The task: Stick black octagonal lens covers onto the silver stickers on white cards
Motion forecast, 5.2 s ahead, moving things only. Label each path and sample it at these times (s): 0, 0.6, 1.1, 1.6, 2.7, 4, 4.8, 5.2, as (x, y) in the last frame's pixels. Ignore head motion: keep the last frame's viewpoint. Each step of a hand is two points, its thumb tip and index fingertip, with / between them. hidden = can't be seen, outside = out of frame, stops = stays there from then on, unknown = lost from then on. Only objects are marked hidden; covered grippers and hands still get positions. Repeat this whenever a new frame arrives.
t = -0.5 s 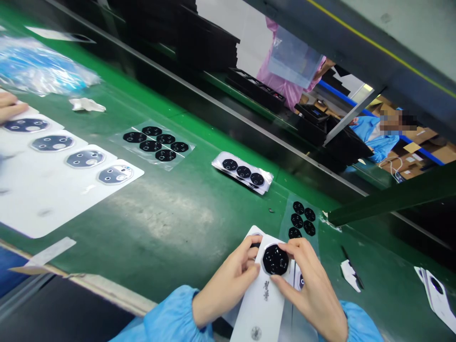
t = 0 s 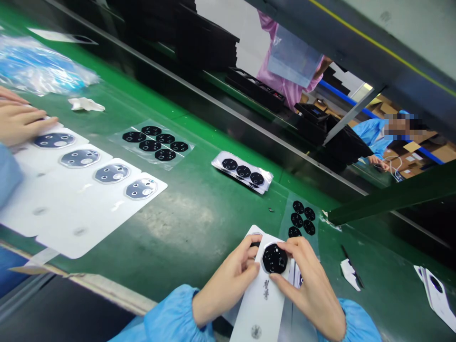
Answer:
white phone back card: (262, 294) (265, 296) (267, 295) (257, 293) (249, 307) (267, 335) outside outside
black octagonal lens cover: (275, 258) (277, 260) (281, 260) (275, 261) (267, 271) (294, 298) (316, 319) hidden
left hand: (267, 262)/(269, 241) (268, 262)/(268, 240) (267, 260)/(268, 240) (265, 248)/(266, 246) (266, 249)/(265, 252) (283, 279)/(272, 245) (289, 287)/(279, 252) (295, 267)/(278, 270)
right hand: (279, 270)/(277, 250) (279, 271)/(276, 251) (279, 271)/(275, 252) (274, 272)/(271, 253) (268, 277)/(271, 253) (296, 267)/(291, 268) (294, 261)/(297, 276) (289, 264)/(295, 281)

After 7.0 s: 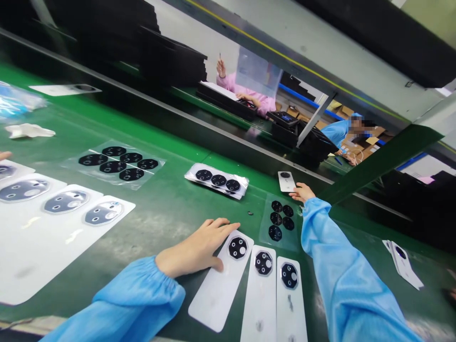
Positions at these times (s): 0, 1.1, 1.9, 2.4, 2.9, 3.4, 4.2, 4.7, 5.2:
white phone back card: (286, 181) (275, 189) stops
black octagonal lens cover: (285, 175) (275, 183) stops
white phone back card: (221, 281) (231, 290) (229, 285) (228, 282) (226, 272) (224, 271) (223, 273) (220, 280) (228, 282)
black octagonal lens cover: (275, 233) (275, 233) (273, 233) (274, 232) (272, 233) (272, 232) (271, 233) (268, 227) (236, 247)
left hand: (216, 264)/(238, 226) (237, 271)/(237, 232) (235, 265)/(237, 231) (234, 262)/(234, 229) (224, 255)/(212, 233) (222, 254)/(210, 233) (222, 256)/(212, 233) (228, 254)/(226, 235) (237, 257)/(238, 237)
right hand: (291, 183)/(291, 183) (276, 241)/(279, 228) (278, 240)/(277, 228) (280, 239)/(276, 226) (279, 238)/(276, 227) (280, 237)/(276, 226) (279, 238)/(277, 227) (277, 236)/(276, 221) (251, 258)/(245, 241)

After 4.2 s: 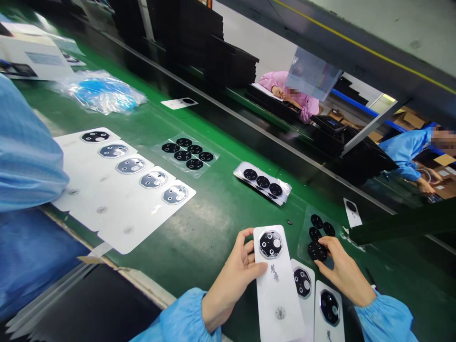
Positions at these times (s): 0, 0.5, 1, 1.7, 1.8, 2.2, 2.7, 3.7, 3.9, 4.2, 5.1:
white phone back card: (277, 284) (273, 291) (280, 296) (280, 296) (280, 296) (280, 296) (280, 298) (279, 301) (275, 302) stops
black octagonal lens cover: (318, 252) (325, 249) (292, 262) (290, 262) (290, 261) (290, 261) (290, 261) (289, 264) stops
left hand: (273, 264)/(259, 235) (278, 264)/(272, 240) (288, 270)/(284, 246) (286, 270)/(284, 244) (286, 269)/(284, 245) (286, 269)/(283, 245) (285, 272)/(283, 246) (278, 253)/(281, 255) (281, 253)/(282, 255) (285, 255)/(282, 257) (281, 254)/(281, 255)
right hand: (320, 258)/(318, 244) (326, 258)/(326, 240) (298, 274)/(294, 254) (296, 273)/(292, 253) (296, 273)/(292, 253) (295, 274)/(292, 253) (296, 273)/(291, 255) (295, 277)/(291, 261) (293, 278)/(291, 262) (293, 278)/(290, 260) (300, 277)/(294, 259)

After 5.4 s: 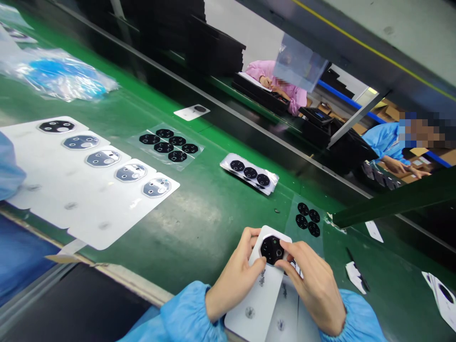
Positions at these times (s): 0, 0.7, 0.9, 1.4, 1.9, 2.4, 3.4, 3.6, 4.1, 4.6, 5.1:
white phone back card: (258, 284) (260, 283) (261, 283) (262, 285) (267, 287) (268, 287) (265, 286) (265, 287) (265, 286) (261, 286) (257, 287)
left hand: (268, 256)/(267, 238) (267, 262)/(267, 238) (270, 255)/(267, 237) (267, 253)/(270, 238) (265, 246)/(270, 241) (265, 246)/(269, 239) (264, 245)/(268, 239) (264, 245)/(268, 239) (264, 245)/(269, 239) (262, 244)/(270, 238) (265, 249)/(271, 238)
right hand: (284, 260)/(279, 247) (284, 258)/(283, 247) (284, 258)/(282, 244) (283, 264)/(277, 241) (283, 263)/(276, 244) (284, 262)/(276, 245) (282, 262)/(275, 242) (280, 261)/(275, 244) (281, 259)/(274, 244) (280, 255)/(275, 249) (273, 257)/(275, 248)

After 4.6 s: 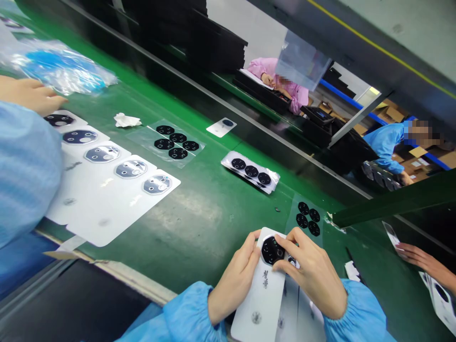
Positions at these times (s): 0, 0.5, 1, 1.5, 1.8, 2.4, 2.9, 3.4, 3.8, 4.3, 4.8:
black octagonal lens cover: (273, 250) (273, 251) (273, 251) (275, 251) (276, 250) (274, 250) (275, 252) (287, 242) (277, 252) stops
left hand: (264, 243)/(272, 237) (267, 248)/(272, 237) (261, 249)/(270, 233) (266, 256)/(270, 231) (269, 255)/(269, 232) (270, 254)/(269, 233) (272, 257)/(271, 233) stops
right hand: (281, 254)/(276, 248) (274, 256)/(276, 247) (276, 257)/(276, 245) (280, 263)/(274, 242) (282, 262)/(276, 244) (281, 259)/(274, 245) (283, 271)/(276, 254) (289, 257)/(290, 230) (283, 265)/(282, 242) (281, 264)/(279, 241) (283, 264)/(277, 240)

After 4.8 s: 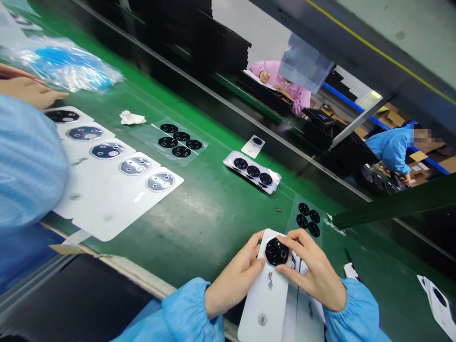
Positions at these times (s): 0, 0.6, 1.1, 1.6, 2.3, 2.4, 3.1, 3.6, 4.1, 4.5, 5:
white phone back card: (267, 286) (267, 286) (262, 287) (262, 289) (261, 289) (262, 289) (259, 290) (265, 297) (351, 302) (371, 234) (340, 197)
black octagonal lens cover: (276, 251) (277, 251) (276, 253) (277, 254) (276, 254) (275, 254) (276, 256) (277, 267) (321, 267) (334, 219) (341, 191)
white phone back card: (291, 304) (291, 304) (291, 304) (291, 304) (291, 304) (291, 304) (291, 304) (291, 304) (291, 304) (291, 304) (296, 293)
left hand: (275, 255)/(276, 235) (273, 255)/(274, 236) (271, 246)/(274, 240) (276, 248)/(276, 241) (275, 246)/(275, 240) (275, 246)/(275, 241) (284, 268)/(278, 241) (284, 247)/(267, 254) (283, 246)/(279, 238) (278, 286)/(293, 247) (279, 284)/(301, 242)
right hand: (283, 263)/(278, 239) (282, 264)/(278, 240) (279, 263)/(276, 247) (279, 265)/(277, 249) (296, 247)/(290, 234) (294, 249)/(287, 244) (286, 257)/(290, 258) (285, 249)/(294, 266) (368, 297)/(357, 292) (380, 233)/(376, 234) (368, 214)/(369, 214)

